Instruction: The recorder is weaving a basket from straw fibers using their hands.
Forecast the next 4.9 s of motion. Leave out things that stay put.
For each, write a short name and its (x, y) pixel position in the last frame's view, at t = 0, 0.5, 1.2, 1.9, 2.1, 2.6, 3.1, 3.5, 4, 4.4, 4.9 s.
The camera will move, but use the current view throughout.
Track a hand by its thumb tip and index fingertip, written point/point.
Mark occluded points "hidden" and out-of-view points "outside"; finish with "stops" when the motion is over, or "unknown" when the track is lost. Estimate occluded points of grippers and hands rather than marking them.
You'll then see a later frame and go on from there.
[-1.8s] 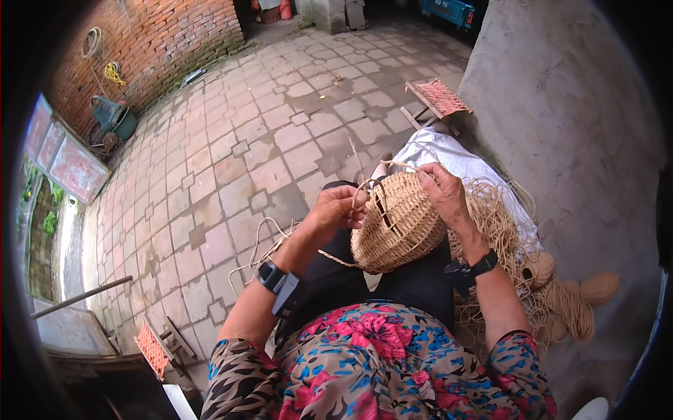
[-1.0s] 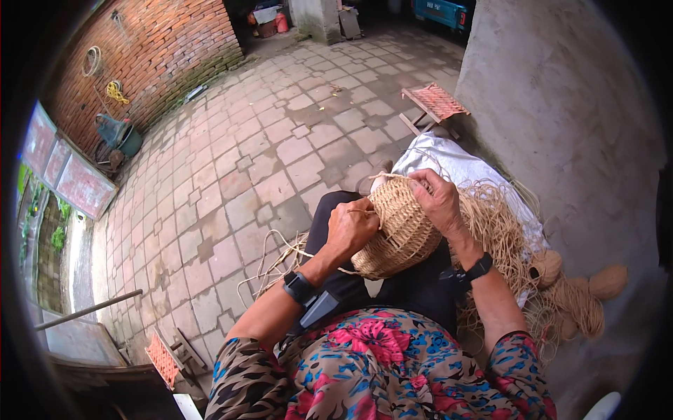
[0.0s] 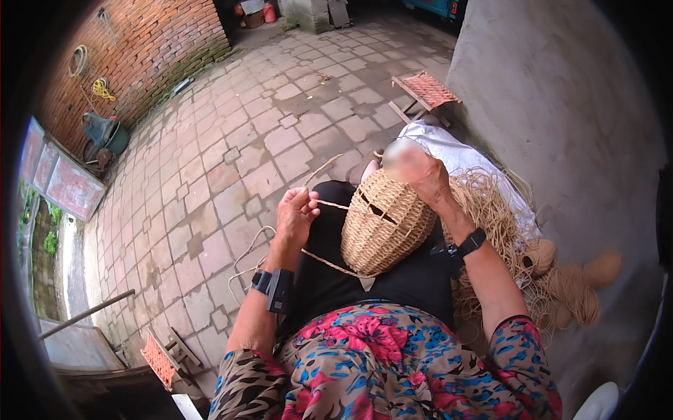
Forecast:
twisted straw strand: (319, 202) (362, 196) (366, 215) (331, 197) (333, 205) (360, 204) (363, 211) (362, 214) (366, 205) (345, 197) (359, 207)
left hand: (301, 188)/(302, 190) (362, 196)/(361, 198) (360, 203)/(356, 200) (314, 186)/(316, 190) (317, 193)/(317, 196) (361, 194)/(361, 197) (361, 202)/(353, 199) (357, 204)/(351, 202) (364, 205)/(359, 208) (335, 191)/(334, 195) (353, 196)/(354, 202)
right hand: (400, 163)/(403, 159) (403, 165)/(406, 159) (401, 165)/(404, 160) (392, 161)/(395, 157) (399, 162)/(401, 159) (403, 167)/(405, 163) (405, 175)/(405, 172) (406, 175)/(406, 173) (397, 161)/(401, 158) (401, 161)/(408, 155) (409, 160)/(411, 156)

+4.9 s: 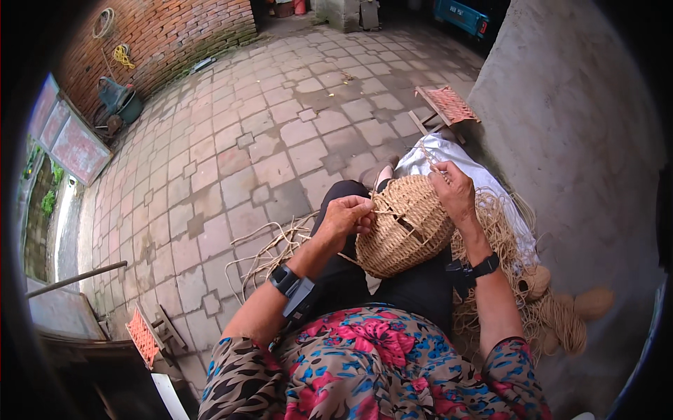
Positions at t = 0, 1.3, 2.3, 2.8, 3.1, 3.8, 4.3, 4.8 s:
twisted straw strand: (376, 212) (380, 212) (383, 213) (379, 216) (370, 208) (378, 200) stops
left hand: (372, 200)/(372, 206) (377, 207)/(375, 200) (385, 212)/(378, 211) (381, 210)/(376, 211) (368, 209)/(364, 214) (373, 197)/(368, 201) stops
right hand: (432, 173)/(433, 170) (434, 180)/(436, 175) (422, 167)/(426, 171) (421, 166)/(424, 170) (419, 164)/(423, 168) (430, 235)/(434, 231) (430, 239)/(430, 230) (435, 170)/(440, 159)

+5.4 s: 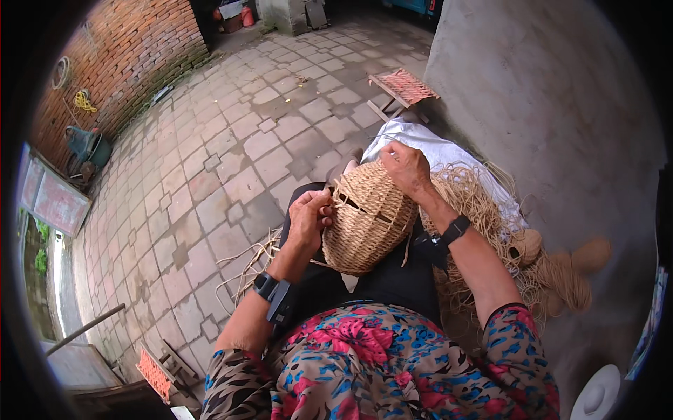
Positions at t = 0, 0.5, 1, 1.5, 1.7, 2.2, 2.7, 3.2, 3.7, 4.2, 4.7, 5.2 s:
woven straw basket: (369, 216) (382, 212) (378, 220) (370, 225) (368, 226) (364, 223) (367, 219) (359, 215) (358, 214) (356, 210) (361, 215) (369, 219)
twisted straw strand: (332, 198) (346, 208) (313, 192) (302, 236) (332, 214) (320, 111) (328, 231) (335, 231) (337, 231) (314, 196) (310, 211) (313, 214)
left hand: (325, 190)/(324, 195) (335, 215)/(335, 203) (297, 187)/(297, 178) (277, 214)/(282, 190) (323, 223)/(327, 211) (290, 93)/(298, 75) (322, 218)/(323, 233) (328, 223)/(325, 229) (333, 227)/(328, 231) (310, 188)/(309, 190) (303, 211)/(303, 204) (306, 210)/(304, 223)
right hand: (383, 153)/(385, 154) (416, 148)/(412, 147) (419, 149)/(409, 147) (403, 162)/(399, 170) (395, 161)/(402, 173) (379, 159)/(387, 170) (377, 156)/(384, 164) (363, 165)/(367, 154) (348, 186)/(347, 179) (350, 167)/(356, 165) (354, 157)/(362, 164) (375, 153)/(384, 164)

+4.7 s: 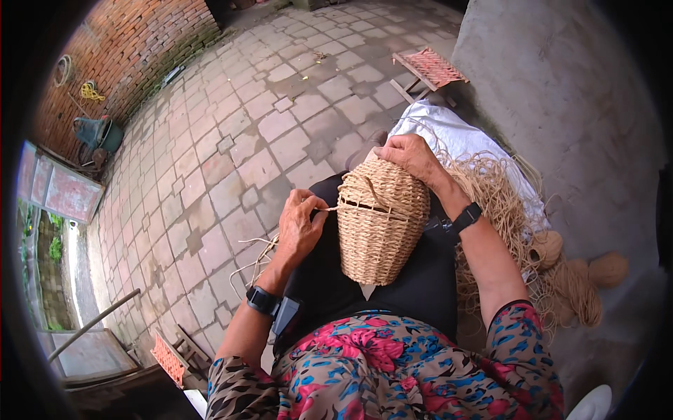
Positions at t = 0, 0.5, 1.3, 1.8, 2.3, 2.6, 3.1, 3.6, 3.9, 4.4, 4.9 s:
woven straw basket: (382, 217) (391, 222) stops
twisted straw strand: (327, 210) (331, 214) (319, 188) (374, 238) (379, 232) (376, 235) (378, 237) (384, 241) (387, 238) (332, 223) (359, 220)
left hand: (320, 211)/(320, 202) (322, 211)/(320, 222) (291, 179)/(304, 165) (370, 223)/(372, 222) (375, 225)/(367, 219) (372, 224)/(364, 220) (368, 220)/(362, 219) (372, 225)/(365, 221) (377, 223)/(373, 229) (302, 214)/(300, 220) (350, 213)/(347, 209)
right hand: (377, 153)/(387, 160) (401, 151)/(411, 163) (408, 155)/(415, 165) (410, 161)/(420, 169) (413, 166)/(422, 173) (411, 168)/(420, 173) (411, 168)/(420, 174) (410, 160)/(421, 171) (412, 158)/(422, 170) (418, 163)/(426, 172) (425, 166)/(431, 175)

